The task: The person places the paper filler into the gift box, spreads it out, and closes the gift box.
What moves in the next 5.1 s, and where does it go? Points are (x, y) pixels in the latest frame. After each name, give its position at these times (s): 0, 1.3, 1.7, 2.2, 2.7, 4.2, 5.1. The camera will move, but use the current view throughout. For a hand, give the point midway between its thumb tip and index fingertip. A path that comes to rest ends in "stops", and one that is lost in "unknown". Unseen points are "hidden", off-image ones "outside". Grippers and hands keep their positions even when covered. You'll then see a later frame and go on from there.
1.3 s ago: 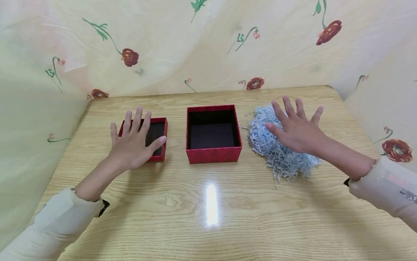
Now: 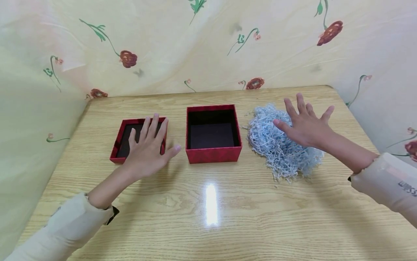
light blue shredded paper filler: (283, 144) (283, 144) (283, 144) (283, 144) (283, 142) (296, 126) (313, 93)
left hand: (180, 132) (202, 135) stops
right hand: (287, 109) (289, 115) (287, 118) (280, 128) (278, 135) (304, 114) (325, 77)

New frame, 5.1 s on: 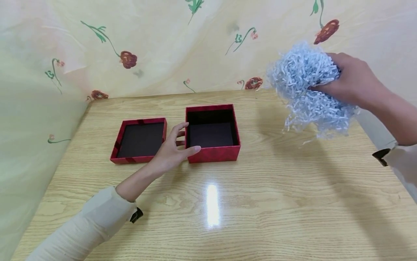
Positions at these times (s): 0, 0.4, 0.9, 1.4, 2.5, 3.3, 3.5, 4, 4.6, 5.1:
light blue shredded paper filler: (310, 91) (305, 83) (288, 82) (267, 93) (232, 107) (219, 119) (218, 121) (217, 124) (214, 127) (214, 129)
right hand: (321, 75) (316, 68) (293, 67) (270, 77) (233, 92) (220, 106) (218, 110) (216, 115) (213, 123) (212, 126)

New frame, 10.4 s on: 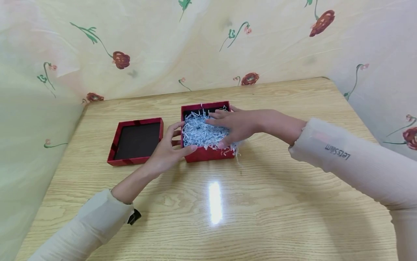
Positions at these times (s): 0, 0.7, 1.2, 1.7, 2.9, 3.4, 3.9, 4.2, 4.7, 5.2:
right hand: (218, 134) (211, 134) (209, 135) (204, 125) (202, 136) (201, 134) (202, 121) (209, 124) (213, 135) (215, 133)

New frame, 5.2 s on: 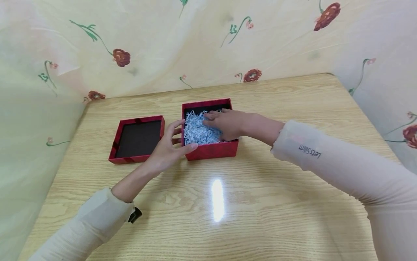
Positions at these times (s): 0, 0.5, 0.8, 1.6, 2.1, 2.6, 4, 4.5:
right hand: (216, 132) (215, 128) (224, 117) (234, 125) (218, 126) (215, 128) (209, 137) (210, 125)

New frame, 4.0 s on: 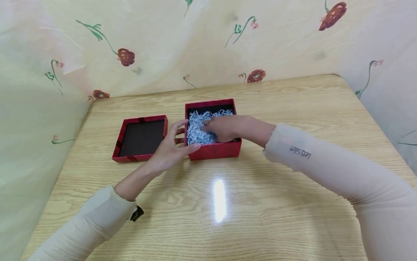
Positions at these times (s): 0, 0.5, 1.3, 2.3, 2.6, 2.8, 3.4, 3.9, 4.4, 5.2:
left hand: (200, 132) (200, 131) (195, 128) (160, 124) (146, 119) (137, 117) (117, 120) (116, 124) (118, 125) (125, 129)
right hand: (213, 136) (214, 125) unknown

